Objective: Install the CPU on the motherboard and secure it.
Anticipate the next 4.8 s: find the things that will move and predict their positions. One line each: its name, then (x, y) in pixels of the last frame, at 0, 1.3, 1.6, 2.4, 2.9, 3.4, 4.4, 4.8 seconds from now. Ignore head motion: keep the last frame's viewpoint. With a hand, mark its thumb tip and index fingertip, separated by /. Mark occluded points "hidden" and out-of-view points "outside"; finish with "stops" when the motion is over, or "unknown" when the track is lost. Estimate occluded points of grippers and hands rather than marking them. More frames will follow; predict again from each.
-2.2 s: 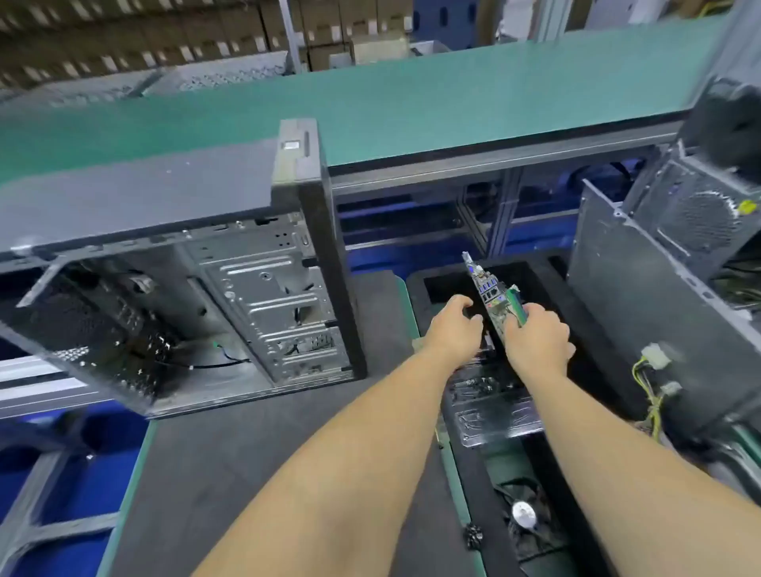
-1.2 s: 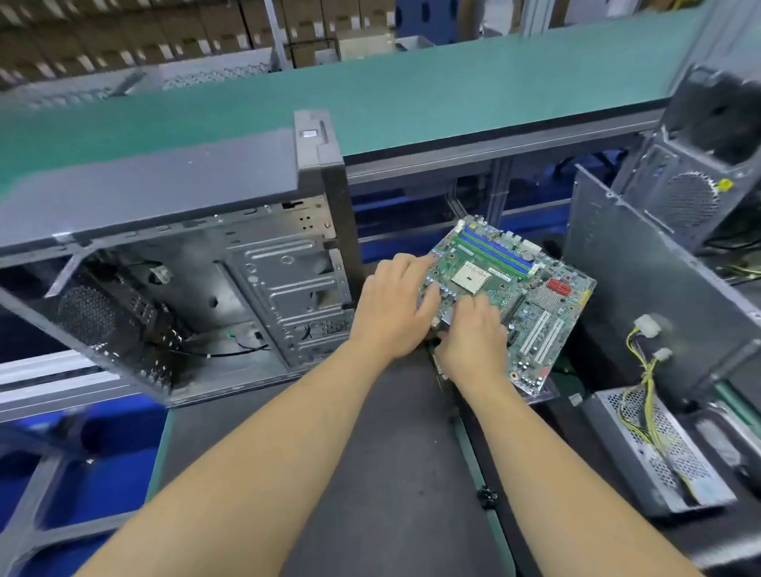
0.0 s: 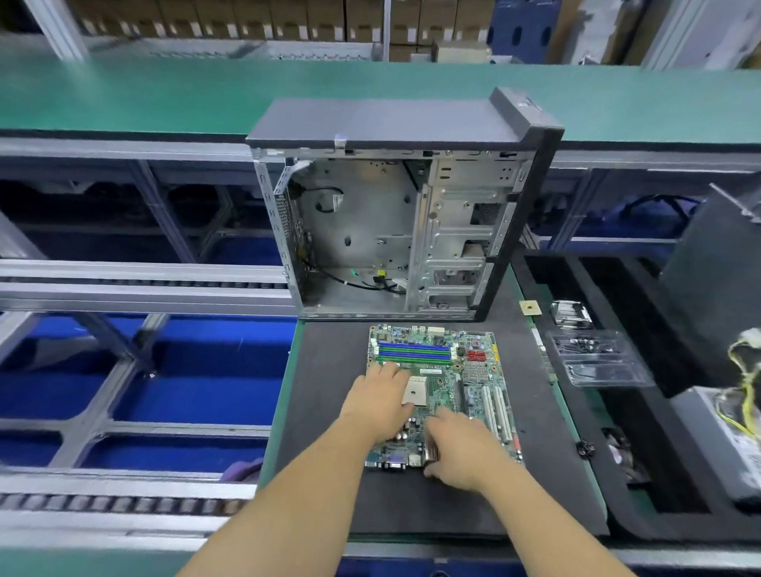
square CPU chip: (530, 307) (530, 307) (530, 307) (528, 316) (527, 321) (524, 322) (427, 395) (423, 393)
left hand: (409, 401)/(405, 373) (424, 409)/(411, 376) (430, 409)/(412, 382) (445, 364)/(424, 373) (439, 381)/(419, 379) (430, 376)/(421, 375) (387, 390)/(393, 372) (393, 390)/(394, 373)
right hand: (421, 472)/(431, 448) (434, 371)/(432, 381) (433, 369)/(434, 375) (523, 315)/(506, 290) (535, 329)/(533, 323) (520, 334)/(523, 308) (420, 406)/(420, 396) (417, 411)/(414, 384)

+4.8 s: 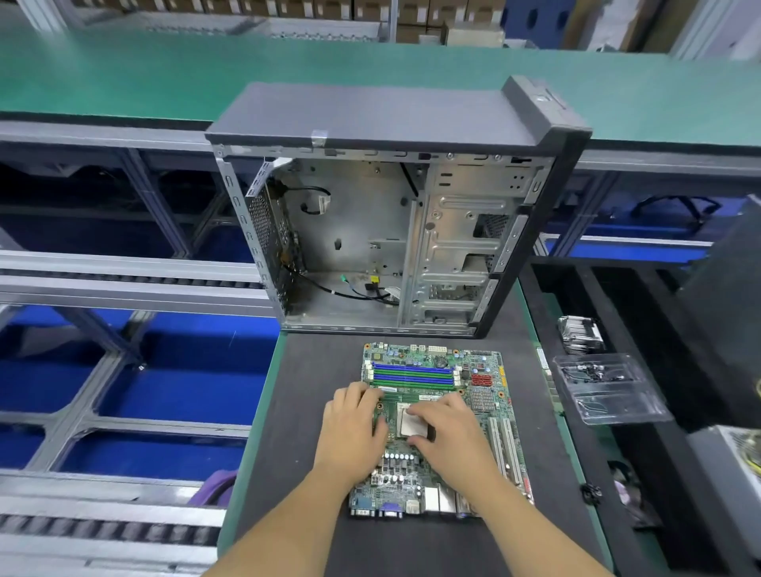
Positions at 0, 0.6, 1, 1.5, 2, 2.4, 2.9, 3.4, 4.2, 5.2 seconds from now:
left hand: (380, 416)/(383, 396) (379, 435)/(385, 399) (365, 431)/(362, 404) (364, 430)/(360, 404) (404, 438)/(400, 396) (411, 436)/(405, 405) (399, 442)/(388, 420) (401, 445)/(390, 400) (348, 427)/(341, 403) (348, 427)/(341, 406)
right hand: (405, 441)/(403, 409) (419, 439)/(408, 401) (418, 440)/(413, 398) (407, 434)/(403, 393) (411, 433)/(396, 386) (416, 432)/(400, 374) (397, 438)/(414, 377) (402, 431)/(409, 375) (413, 434)/(400, 386) (409, 433)/(398, 395)

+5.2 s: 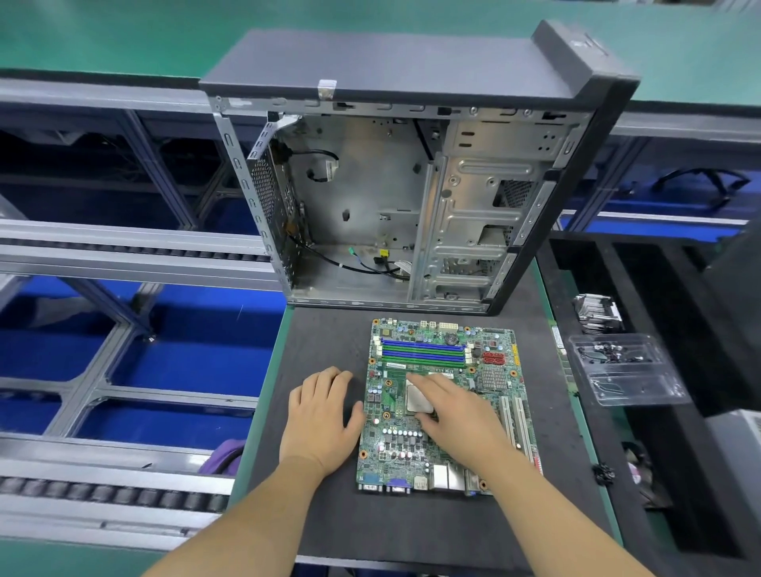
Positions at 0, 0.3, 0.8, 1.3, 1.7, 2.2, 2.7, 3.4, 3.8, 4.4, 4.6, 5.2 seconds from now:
left hand: (356, 403)/(349, 381) (357, 403)/(349, 381) (357, 403)/(349, 381) (356, 403)/(349, 380) (357, 403)/(349, 381) (356, 403)/(349, 380) (352, 396)/(348, 380) (415, 390)/(425, 371) (426, 396)/(426, 369) (342, 388)/(338, 369) (346, 390)/(340, 370) (346, 393)/(339, 378)
right hand: (418, 410)/(407, 372) (417, 408)/(407, 368) (418, 406)/(408, 360) (419, 405)/(407, 360) (419, 405)/(407, 362) (419, 407)/(407, 361) (421, 408)/(408, 355) (411, 407)/(410, 343) (416, 404)/(406, 351) (419, 408)/(409, 358) stops

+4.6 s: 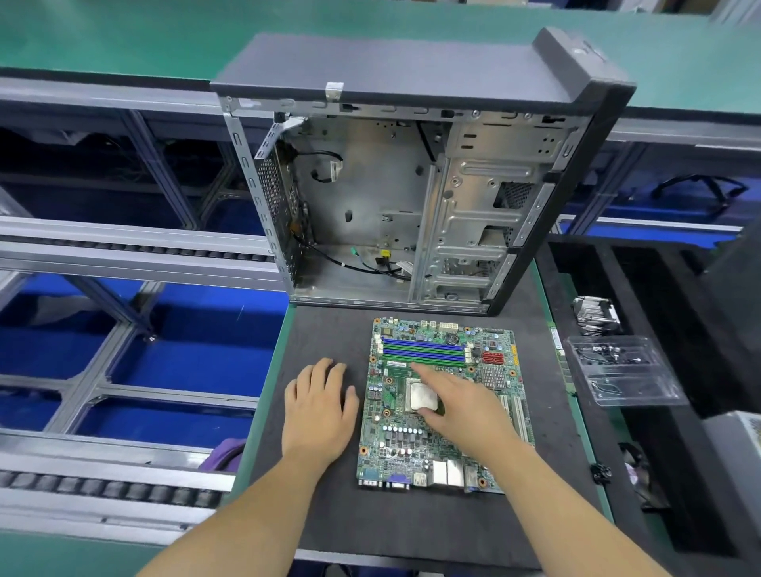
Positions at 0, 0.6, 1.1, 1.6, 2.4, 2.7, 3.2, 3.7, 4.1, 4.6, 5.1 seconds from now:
left hand: (348, 388)/(341, 369) (347, 391)/(341, 376) (347, 391)/(341, 375) (347, 392)/(341, 376) (348, 391)/(341, 376) (348, 390)/(342, 374) (348, 391)/(341, 376) (348, 390)/(342, 374) (362, 372)/(356, 367) (420, 390)/(415, 398) (434, 399)/(412, 397)
right hand: (419, 403)/(411, 355) (415, 406)/(410, 357) (414, 405)/(407, 356) (413, 405)/(405, 358) (415, 407)/(405, 364) (416, 405)/(405, 362) (415, 405)/(405, 363) (418, 393)/(406, 385) (438, 379)/(434, 368) (433, 396)/(430, 394) (430, 410)/(429, 413)

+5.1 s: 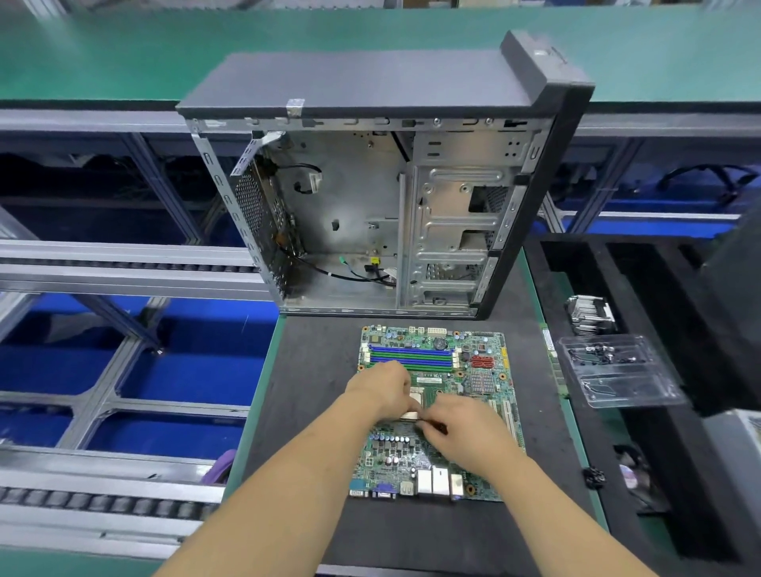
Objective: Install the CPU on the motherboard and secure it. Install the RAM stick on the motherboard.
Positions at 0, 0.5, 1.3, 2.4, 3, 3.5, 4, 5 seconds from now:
green RAM stick: (554, 362) (554, 362) (554, 362) (554, 362) (554, 362) (551, 362) (549, 363) (508, 368)
left hand: (422, 405)/(400, 404) (419, 404)/(401, 403) (421, 404)/(401, 403) (361, 396)/(351, 371) (368, 394)/(355, 372) (460, 361)/(455, 352) (589, 426)/(558, 400) (497, 344)/(486, 332)
right hand: (417, 417)/(418, 420) (428, 426)/(434, 428) (424, 425)/(443, 435) (513, 377)/(508, 352) (416, 410)/(442, 382) (544, 351)/(537, 339) (560, 337)/(525, 313) (493, 332)/(500, 281)

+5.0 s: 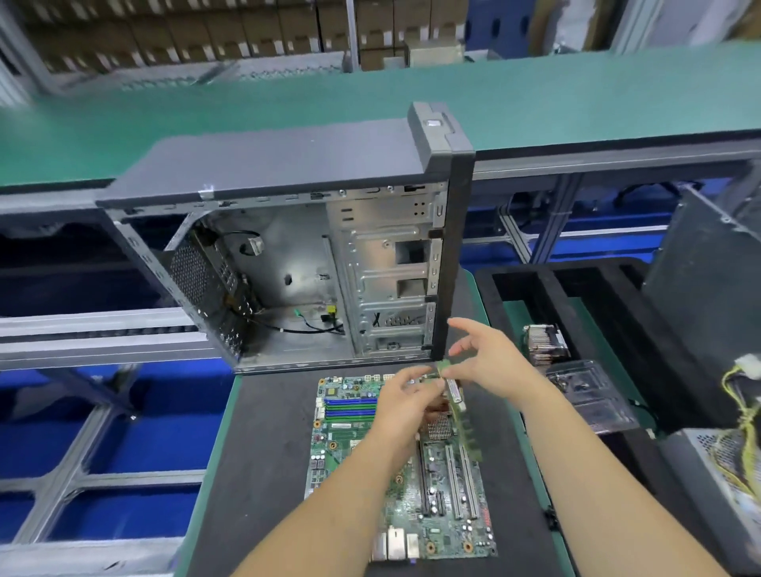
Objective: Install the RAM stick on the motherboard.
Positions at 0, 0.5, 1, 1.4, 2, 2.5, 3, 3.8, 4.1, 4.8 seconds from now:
green RAM stick: (459, 410) (382, 410) (367, 374) (364, 387) (364, 395) (365, 399) stops
left hand: (445, 388)/(435, 375) (373, 397)/(360, 400) (336, 373)/(329, 369) (324, 389)/(331, 387) (317, 393)/(326, 389) (328, 393)/(333, 392) (341, 391)/(337, 394) (356, 394)/(318, 392) stops
right hand: (440, 375)/(444, 323) (398, 437)/(405, 446) (403, 382)/(401, 386) (404, 379)/(401, 389) (405, 388)/(401, 393) (404, 391)/(401, 399) (401, 389)/(431, 399) (381, 396)/(419, 394) (380, 397)/(418, 391) (361, 391)/(406, 402)

